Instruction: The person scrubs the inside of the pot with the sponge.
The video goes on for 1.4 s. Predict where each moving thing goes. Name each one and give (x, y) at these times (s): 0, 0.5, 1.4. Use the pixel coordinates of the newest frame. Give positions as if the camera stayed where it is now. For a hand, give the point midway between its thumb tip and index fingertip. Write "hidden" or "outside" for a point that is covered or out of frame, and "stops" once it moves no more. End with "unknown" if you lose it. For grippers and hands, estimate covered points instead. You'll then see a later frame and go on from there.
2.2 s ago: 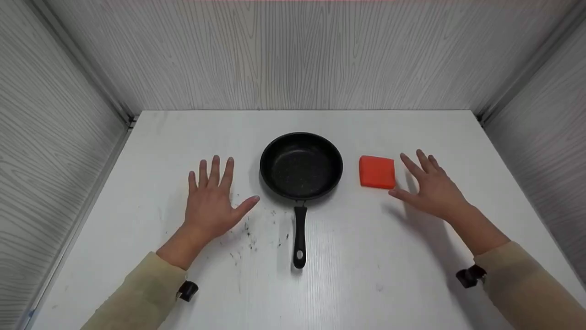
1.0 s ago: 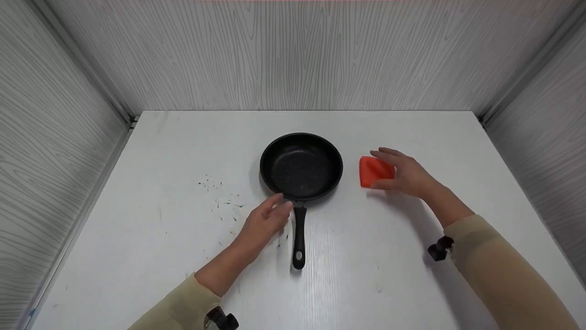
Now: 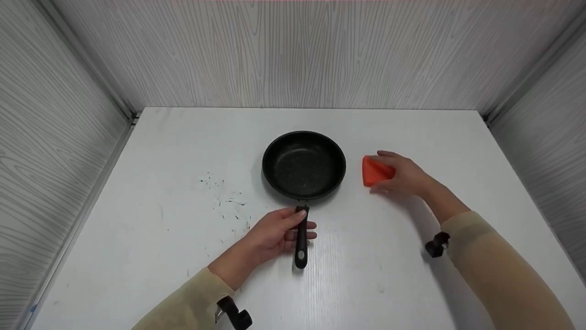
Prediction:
orange sponge: (377, 171) (377, 171) (346, 158)
right hand: (366, 168) (368, 169) (340, 159)

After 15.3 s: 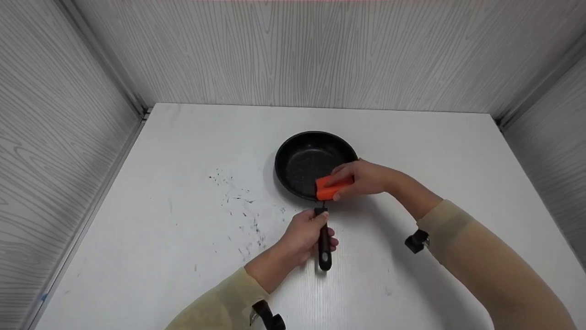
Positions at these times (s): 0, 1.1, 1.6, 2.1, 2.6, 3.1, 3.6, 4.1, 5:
orange sponge: (331, 188) (312, 188) (303, 185) (298, 181) (293, 176) (292, 172) (291, 169) (293, 167) (301, 161)
right hand: (326, 188) (305, 188) (295, 183) (290, 180) (286, 174) (284, 169) (285, 169) (287, 170) (293, 164)

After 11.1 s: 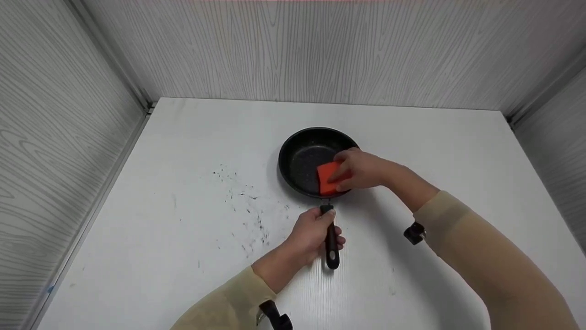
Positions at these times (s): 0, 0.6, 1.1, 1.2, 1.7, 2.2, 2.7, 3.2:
orange sponge: hidden (322, 178) (314, 176) (313, 175) (305, 170) (303, 162) (309, 157) (318, 156)

